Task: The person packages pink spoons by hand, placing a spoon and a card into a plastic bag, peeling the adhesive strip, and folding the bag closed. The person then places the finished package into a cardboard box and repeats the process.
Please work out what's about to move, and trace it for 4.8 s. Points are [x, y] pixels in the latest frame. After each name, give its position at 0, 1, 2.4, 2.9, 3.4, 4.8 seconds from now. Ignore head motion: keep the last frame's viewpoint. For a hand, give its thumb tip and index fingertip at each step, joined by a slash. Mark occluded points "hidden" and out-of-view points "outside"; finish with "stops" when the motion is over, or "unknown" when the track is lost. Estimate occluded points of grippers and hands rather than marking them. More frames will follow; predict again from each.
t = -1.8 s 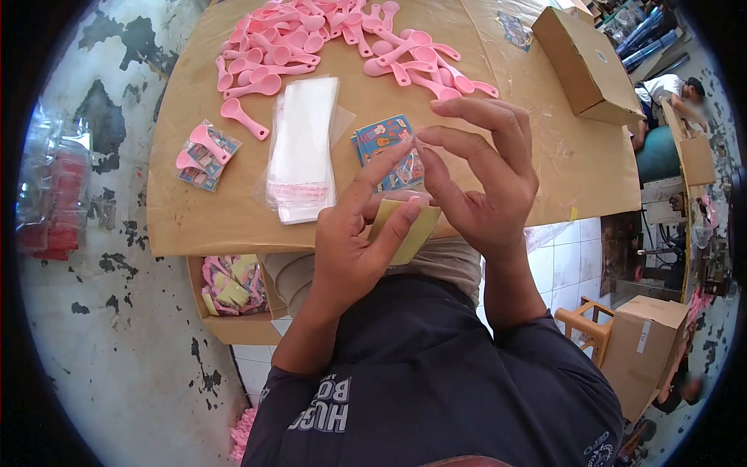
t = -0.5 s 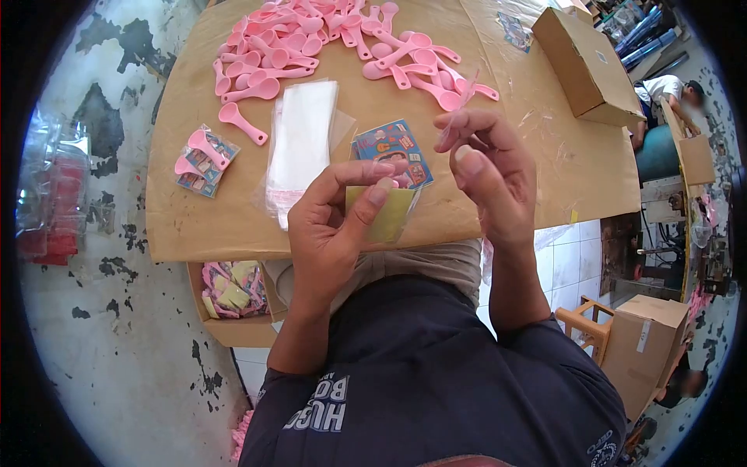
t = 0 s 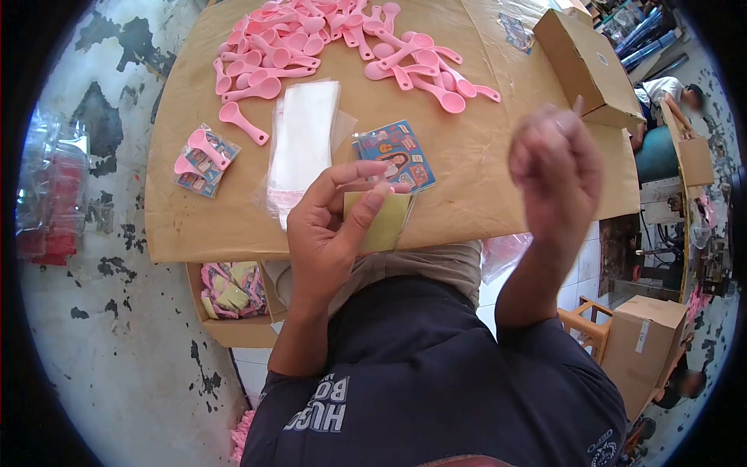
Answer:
bagged pink spoon and card: [379, 218] [381, 208] [392, 225] [201, 155] stops
left hand: [379, 186]/[381, 166] [373, 195]/[374, 176] [378, 277]/[358, 217] [169, 197]/[167, 165] [248, 155]/[238, 146] [296, 210]/[284, 193]
right hand: [551, 130]/[534, 135] [407, 192]/[399, 176] [418, 272]/[438, 218] [431, 151]/[444, 135] [400, 163]/[421, 143] [418, 170]/[429, 153]

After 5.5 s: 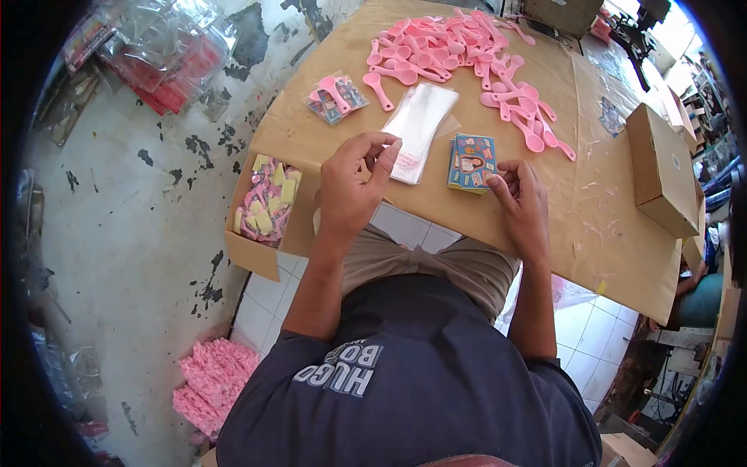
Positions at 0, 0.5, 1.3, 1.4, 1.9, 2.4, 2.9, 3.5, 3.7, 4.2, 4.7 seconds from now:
clear plastic bag: [420, 126] [420, 126] [420, 126] [412, 129] [391, 96] [412, 130] stops
blue picture card: [474, 161] [474, 161] [474, 161] [474, 161] [491, 158] stops
left hand: [396, 144]/[392, 137] [390, 151]/[389, 142] [398, 127]/[381, 118] [396, 131]/[382, 126] [377, 112]/[375, 108] [323, 100]/[311, 93] [289, 183]/[281, 178] [299, 191]/[299, 189] [303, 197]/[304, 195] [317, 204]/[315, 204] [198, 146]/[210, 145]
right hand: [486, 174]/[503, 170] [484, 173]/[499, 169] [480, 167]/[497, 166] [479, 166]/[493, 165] [490, 160]/[500, 165] [492, 154]/[497, 156] [510, 150]/[505, 166] stops

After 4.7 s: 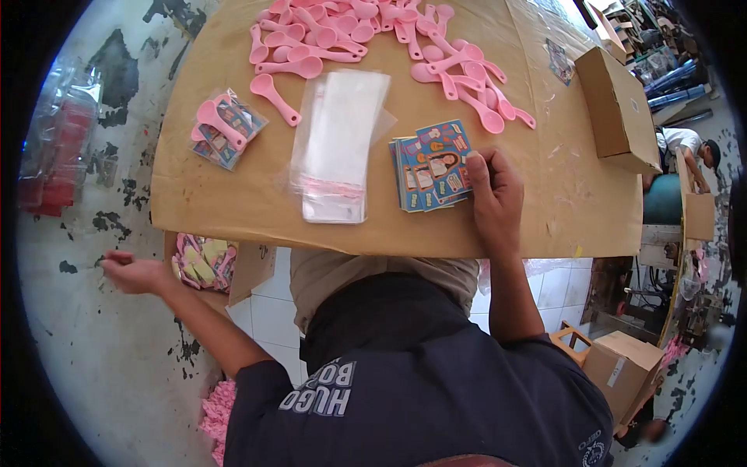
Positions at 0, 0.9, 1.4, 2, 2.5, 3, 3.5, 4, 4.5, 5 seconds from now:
left hand: [103, 258]/[113, 246] outside/[117, 385] outside/[136, 425] outside/[135, 426] outside/[144, 377] outside/[132, 393] outside/[136, 389] [174, 454]/[141, 363] [163, 448]/[139, 359] [155, 445]/[136, 358]
right hand: [471, 152]/[467, 166] [542, 451]/[601, 462] [492, 419]/[520, 407] [535, 405]/[547, 382] [589, 361]/[575, 347] [639, 355]/[589, 356] [643, 271]/[583, 295] [623, 261]/[567, 295] [603, 302]/[562, 315] [619, 362]/[596, 356]

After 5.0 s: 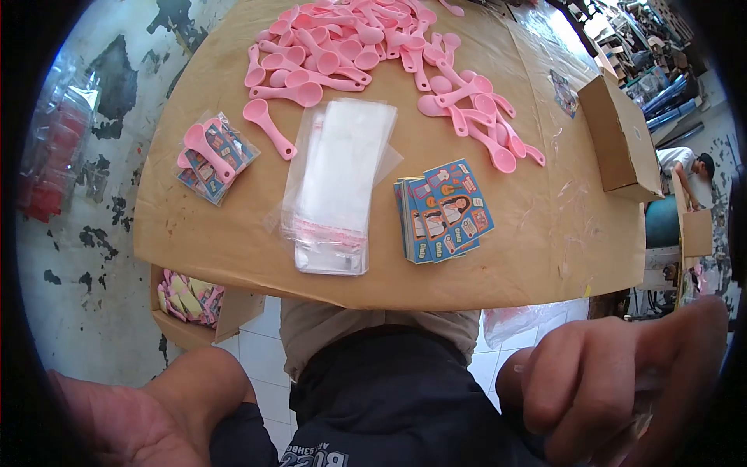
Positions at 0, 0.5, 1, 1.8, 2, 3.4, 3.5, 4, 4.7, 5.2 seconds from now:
clear plastic bag: [335, 183] [335, 183] [335, 183] [335, 183] [335, 183] [335, 183] [335, 183] [335, 183] [264, 189] [318, 198]
blue picture card: [456, 204] [456, 204] [456, 204] [456, 204] [456, 204] [456, 204] [456, 204] [471, 205] [470, 206] [409, 224]

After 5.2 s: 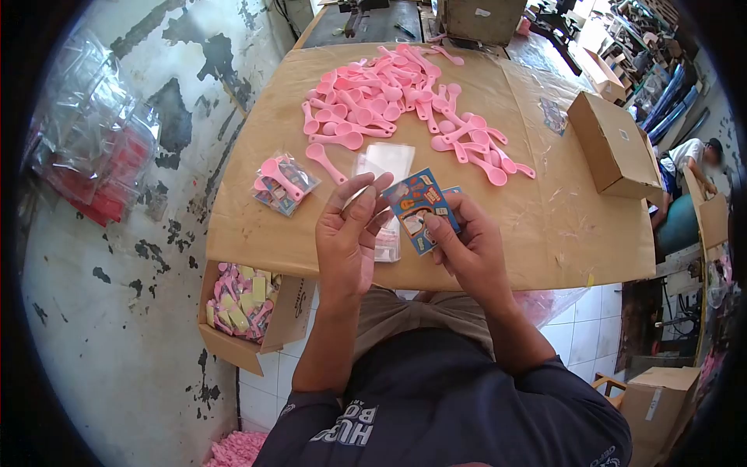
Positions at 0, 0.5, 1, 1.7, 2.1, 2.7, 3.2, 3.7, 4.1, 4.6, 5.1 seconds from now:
clear plastic bag: [366, 198] [364, 183] [366, 190] [388, 210] [388, 213] [316, 220] [317, 223] [322, 205] [370, 223] [378, 222] [402, 248]
blue picture card: [420, 210] [409, 210] [385, 192] [370, 202] [370, 207] [307, 220] [302, 224] [313, 208] [357, 219] [369, 214] [391, 234]
pink plastic spoon: [466, 128] [466, 128] [466, 128] [466, 128] [466, 128] [466, 128] [457, 119] [397, 215] [358, 210] [369, 206] [399, 227]
left hand: [363, 191]/[367, 174] [383, 197]/[387, 179] [395, 205]/[387, 172] [382, 199]/[385, 152] [353, 182]/[370, 144] [274, 187]/[288, 174] [267, 194]/[284, 178] [264, 197]/[285, 169] [326, 189]/[352, 167] [356, 186]/[372, 166] [377, 192]/[410, 181]
right hand: [431, 216]/[427, 213] [437, 213]/[435, 207] [411, 202]/[406, 195] [396, 215]/[423, 208] [395, 224]/[429, 193] [459, 144]/[447, 130] [470, 125]/[457, 114] [442, 211]/[446, 204] [406, 231]/[418, 210] [414, 241]/[416, 221] [418, 230]/[392, 231]

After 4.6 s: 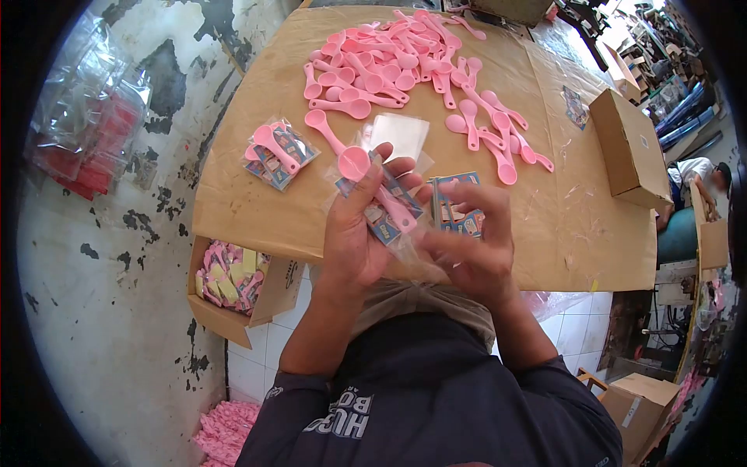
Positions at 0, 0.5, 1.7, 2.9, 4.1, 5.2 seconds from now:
clear plastic bag: [388, 212] [413, 245] [441, 221] [425, 238] [389, 248] [379, 205]
blue picture card: [378, 203] [405, 230] [435, 234] [419, 255] [389, 251] [379, 208]
pink plastic spoon: [377, 190] [403, 220] hidden hidden [379, 227] [365, 199]
left hand: [363, 167]/[383, 143] [388, 176]/[427, 165] [447, 225]/[441, 177] [433, 241]/[430, 195] [373, 221]/[381, 199] [370, 218]/[368, 173]
right hand: [427, 237]/[433, 216] [433, 225]/[405, 227] [464, 189]/[470, 171] [452, 204]/[458, 190] [418, 217]/[413, 205] [408, 209]/[424, 173]

